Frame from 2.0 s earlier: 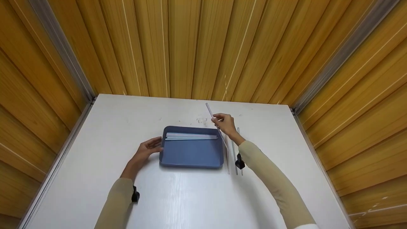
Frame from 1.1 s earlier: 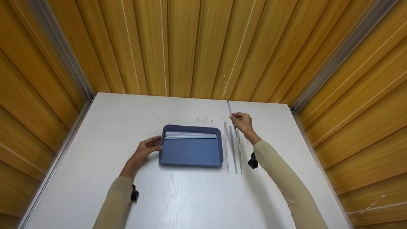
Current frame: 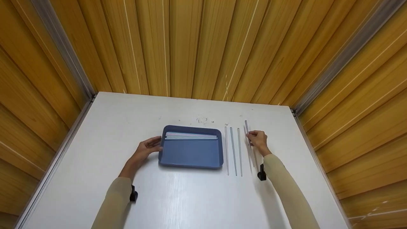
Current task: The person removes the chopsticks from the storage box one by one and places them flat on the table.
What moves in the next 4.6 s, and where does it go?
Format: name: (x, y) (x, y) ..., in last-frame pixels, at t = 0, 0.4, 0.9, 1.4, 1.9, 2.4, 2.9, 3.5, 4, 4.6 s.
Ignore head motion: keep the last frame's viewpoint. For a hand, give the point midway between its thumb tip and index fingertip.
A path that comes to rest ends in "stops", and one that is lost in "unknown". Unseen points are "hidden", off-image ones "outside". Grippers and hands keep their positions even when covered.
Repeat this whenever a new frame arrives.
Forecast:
purple chopstick: (250, 143) (249, 148) (248, 151) stops
right hand: (251, 136) (250, 141) (250, 144) (250, 145) (251, 142) (252, 132) (239, 129) (220, 127) (207, 129) (191, 139)

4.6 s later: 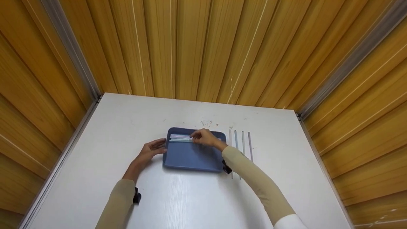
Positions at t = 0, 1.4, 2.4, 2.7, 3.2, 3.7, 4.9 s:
light blue chopstick: (195, 141) (195, 145) (199, 136) (202, 133) (211, 131) (223, 127) (254, 137)
right hand: (195, 141) (194, 147) (199, 136) (202, 133) (211, 129) (225, 126) (256, 134)

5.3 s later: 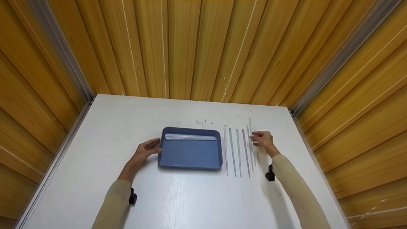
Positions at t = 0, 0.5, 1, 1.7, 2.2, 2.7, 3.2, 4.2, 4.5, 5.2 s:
light blue chopstick: (252, 142) (255, 151) stops
right hand: (254, 137) (256, 146) (256, 148) (257, 149) (257, 150) (256, 141) (239, 129) (193, 133) (188, 140) (186, 142)

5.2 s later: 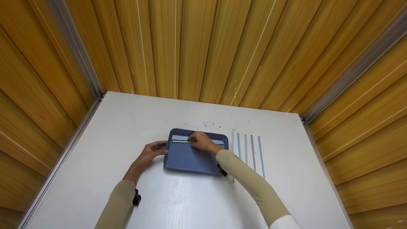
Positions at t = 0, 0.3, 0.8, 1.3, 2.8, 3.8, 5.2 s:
pale green chopstick: (197, 142) (198, 144) (197, 147) (199, 146) (217, 141) (247, 144) (270, 161)
right hand: (193, 145) (193, 146) (192, 147) (194, 142) (217, 130) (248, 136) (271, 152)

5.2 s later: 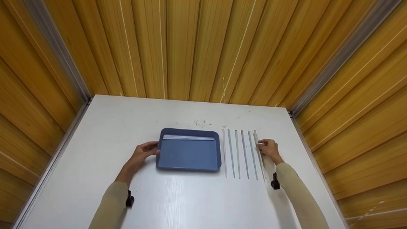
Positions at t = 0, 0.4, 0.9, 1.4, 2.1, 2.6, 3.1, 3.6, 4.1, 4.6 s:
right hand: (261, 146) (262, 148) (260, 148) (262, 146) (238, 133) (214, 133) (198, 135) (189, 142) (188, 143) (184, 146)

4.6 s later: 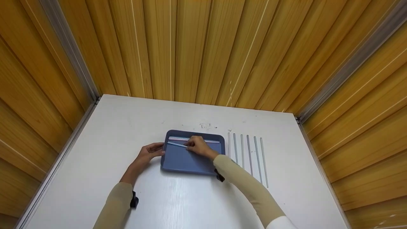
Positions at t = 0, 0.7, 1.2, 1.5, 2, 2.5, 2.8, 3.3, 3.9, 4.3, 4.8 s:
light blue chopstick: (193, 148) (195, 147) (198, 143) (199, 143) (204, 142) (220, 136) (230, 134) (246, 137) (266, 145) (270, 151) (270, 160)
right hand: (189, 149) (193, 146) (196, 141) (196, 139) (204, 135) (221, 132) (230, 131) (247, 133) (267, 140) (271, 144) (273, 153)

